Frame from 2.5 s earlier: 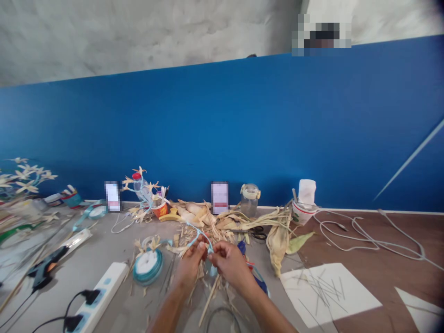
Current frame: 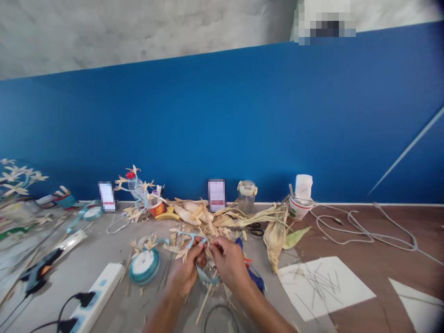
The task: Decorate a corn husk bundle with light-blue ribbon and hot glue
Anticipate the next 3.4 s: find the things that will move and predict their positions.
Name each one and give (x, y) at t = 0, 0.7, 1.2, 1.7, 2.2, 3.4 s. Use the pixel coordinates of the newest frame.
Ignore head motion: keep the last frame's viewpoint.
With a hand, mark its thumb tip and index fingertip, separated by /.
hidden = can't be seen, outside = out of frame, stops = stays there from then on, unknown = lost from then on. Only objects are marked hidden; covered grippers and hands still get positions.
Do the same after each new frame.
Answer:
right hand: (213, 247)/(209, 254) (207, 253)/(204, 254) (209, 247)/(209, 252) (212, 243)/(210, 247) (213, 242)/(210, 245) (210, 244)/(206, 250)

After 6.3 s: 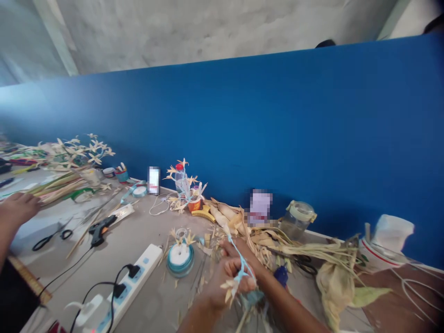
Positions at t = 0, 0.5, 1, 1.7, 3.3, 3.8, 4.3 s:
corn husk flower sprig wrapped in light-blue ribbon: (240, 265) (241, 267) (242, 269) (234, 258) (239, 252) stops
small corn husk flower: (183, 238) (183, 243) (188, 236) (221, 230) (257, 247) (255, 250) (252, 251)
right hand: (222, 245)/(223, 255) (186, 254)/(185, 253) (192, 246)/(191, 253) (219, 222)/(219, 234) (251, 255)/(252, 267) (252, 257)/(247, 263) (252, 260)/(247, 267)

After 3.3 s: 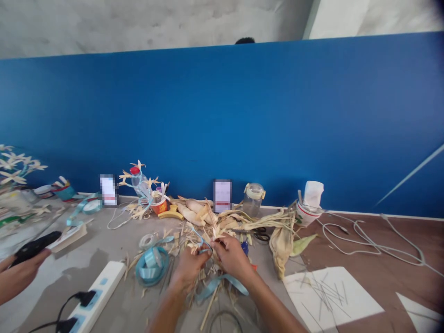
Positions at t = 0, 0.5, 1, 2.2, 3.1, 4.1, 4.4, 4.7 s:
right hand: (213, 242)/(214, 253) (214, 244)/(210, 251) (214, 247)/(211, 255) (215, 250)/(216, 248) (217, 246)/(215, 245) (216, 248)/(212, 249) (217, 249)/(213, 251) (215, 246)/(213, 243)

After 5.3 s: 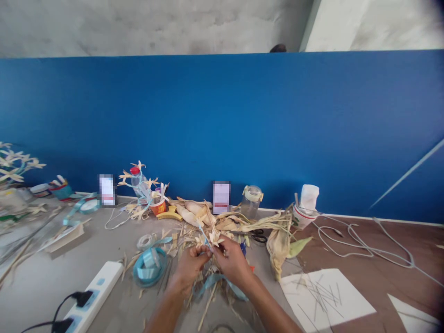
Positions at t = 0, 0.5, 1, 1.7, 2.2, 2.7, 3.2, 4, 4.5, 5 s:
corn husk flower sprig wrapped in light-blue ribbon: (205, 240) (205, 240) (204, 240) (203, 239) (202, 238) (202, 238) (201, 238) (195, 243) stops
small corn husk flower: (216, 239) (219, 237) (220, 234) (222, 237) (223, 243) (225, 246) (224, 242) (223, 238) (218, 240) hidden
blue hot glue gun: (245, 254) (245, 254) (245, 254) (245, 254) (245, 254) (245, 254) (245, 254) (245, 254) (245, 254) (240, 268)
left hand: (214, 250)/(212, 257) (213, 250)/(210, 256) (212, 247)/(207, 258) (212, 249)/(208, 257) (212, 247)/(207, 256) (210, 246)/(206, 256) (210, 246)/(206, 255) (210, 248)/(208, 252) (204, 243)/(201, 249) (208, 247)/(203, 251)
right hand: (215, 247)/(211, 249) (214, 246)/(211, 243) (214, 244)/(214, 243) (213, 245)/(213, 244) (216, 247)/(212, 249) (216, 248)/(213, 247) (214, 246)/(212, 248) (213, 244)/(213, 244) (227, 249)/(222, 246) (250, 284)/(246, 266)

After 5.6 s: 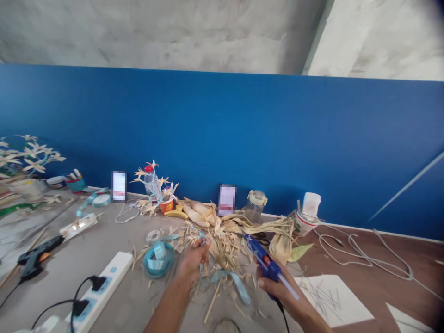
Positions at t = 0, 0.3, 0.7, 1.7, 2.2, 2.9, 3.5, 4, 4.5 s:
blue hot glue gun: (264, 259) (241, 254) (243, 248) (241, 228) (243, 229) (240, 233) (241, 232) (247, 229) (246, 224)
left hand: (213, 241)/(206, 247) (212, 241)/(206, 247) (211, 240)/(205, 246) (219, 243)/(215, 248) (219, 244)/(218, 247) (217, 243)/(216, 249) (218, 244)/(215, 252) (219, 244)/(216, 250) (211, 239)/(207, 244)
right hand: (260, 279)/(256, 266) (237, 271)/(233, 266) (233, 271)/(231, 269) (218, 246)/(219, 244) (221, 245)/(222, 247) (218, 249)/(219, 250) (219, 247)/(220, 251) (220, 246)/(223, 247) (226, 245)/(226, 244)

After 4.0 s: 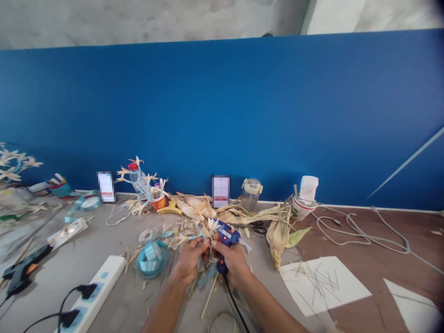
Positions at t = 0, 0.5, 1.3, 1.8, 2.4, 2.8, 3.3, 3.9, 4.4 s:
corn husk flower sprig wrapped in light-blue ribbon: (198, 235) (190, 234) (204, 241) (203, 246) (204, 245) (204, 246) (201, 239) (202, 237) (198, 235)
blue hot glue gun: (227, 235) (230, 232) (230, 229) (231, 229) (232, 229) (231, 231) (240, 224) (234, 230) (243, 239)
left hand: (211, 240)/(209, 246) (203, 235)/(200, 240) (215, 243)/(215, 246) (217, 247)/(215, 248) (218, 250)/(217, 250) (219, 249)/(218, 247) (214, 241)/(209, 249) (211, 239)/(205, 250) (208, 237)/(202, 248)
right hand: (213, 241)/(216, 242) (218, 241)/(219, 239) (219, 237)/(220, 236) (220, 239)/(221, 237) (219, 237)/(222, 236) (218, 240)/(220, 237) (229, 233)/(229, 231) (228, 237)/(228, 233) (234, 248)/(233, 246)

